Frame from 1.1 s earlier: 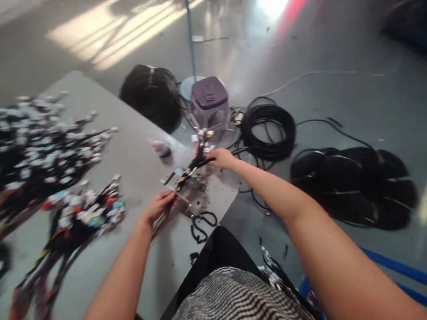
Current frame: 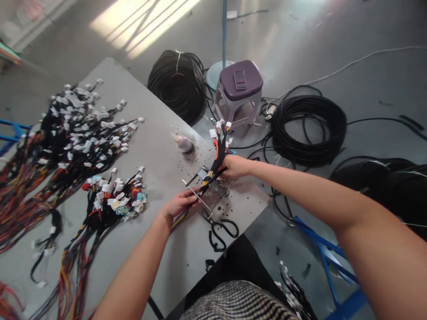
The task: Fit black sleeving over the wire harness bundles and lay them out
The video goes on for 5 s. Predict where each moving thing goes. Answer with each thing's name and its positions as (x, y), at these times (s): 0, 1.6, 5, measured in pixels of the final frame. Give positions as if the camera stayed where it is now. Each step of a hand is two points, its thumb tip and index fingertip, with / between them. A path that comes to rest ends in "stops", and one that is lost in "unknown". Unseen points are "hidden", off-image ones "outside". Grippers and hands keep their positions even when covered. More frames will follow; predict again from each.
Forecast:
multicolored wire harness with white connectors: (179, 219) (167, 249) hidden
left hand: (197, 198)/(204, 189) (155, 262)/(157, 272) unknown
right hand: (222, 176)/(215, 175) (227, 170)/(227, 169) unknown

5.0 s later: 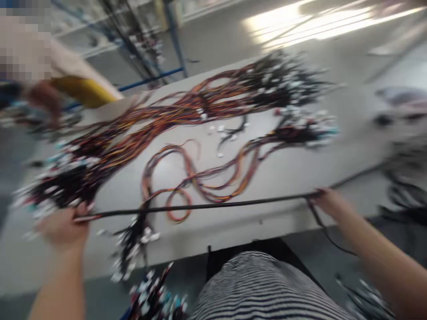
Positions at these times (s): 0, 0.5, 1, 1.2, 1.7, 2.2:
multicolored wire harness with white connectors: hidden (290, 177) (423, 136) (420, 138) (413, 138) (386, 156)
black-handled scissors: (404, 191) (404, 191) (404, 191) (404, 191) (392, 185) outside
thin L-shaped metal rod: hidden outside (421, 185) (403, 172) (410, 169) (410, 169)

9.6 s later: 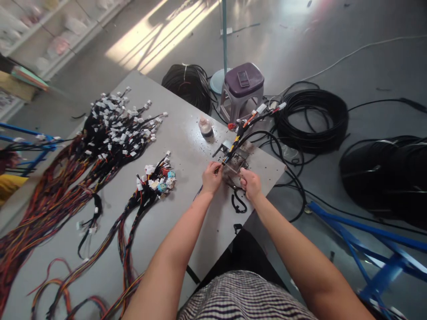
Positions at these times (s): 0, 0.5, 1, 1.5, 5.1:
multicolored wire harness with red and white connectors: (223, 164) (221, 163) (210, 183) (205, 181) outside
long black sleeving tube: (257, 133) (257, 133) (239, 146) (257, 131) hidden
thin L-shaped metal rod: (231, 169) (221, 161) (223, 164) (223, 164) hidden
left hand: (223, 165)/(224, 168) (223, 167)/(223, 167) (224, 165)/(220, 166) (224, 163)/(226, 167) outside
right hand: (242, 169)/(242, 177) (230, 163)/(233, 165) (239, 149)/(234, 151) (258, 131)/(256, 132) unknown

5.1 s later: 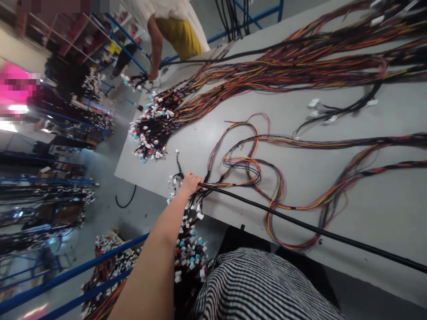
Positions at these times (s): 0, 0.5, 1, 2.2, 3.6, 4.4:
multicolored wire harness with red and white connectors: (307, 226) (308, 231) (290, 180) (267, 184) (272, 197) (171, 200)
left hand: (203, 180)/(200, 184) (195, 184)/(191, 190) (215, 199)/(216, 197) (213, 236)/(217, 227) (217, 251)/(223, 259) (156, 196)/(165, 192)

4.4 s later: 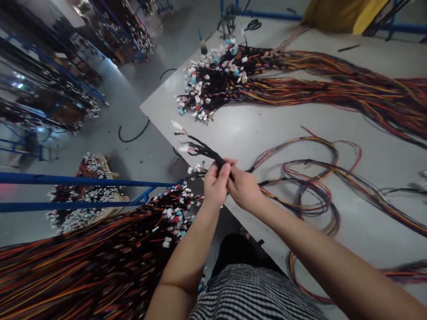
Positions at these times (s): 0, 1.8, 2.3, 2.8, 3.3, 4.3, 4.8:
multicolored wire harness with red and white connectors: (230, 176) hidden hidden hidden hidden outside hidden
right hand: (223, 174)/(223, 172) outside unknown

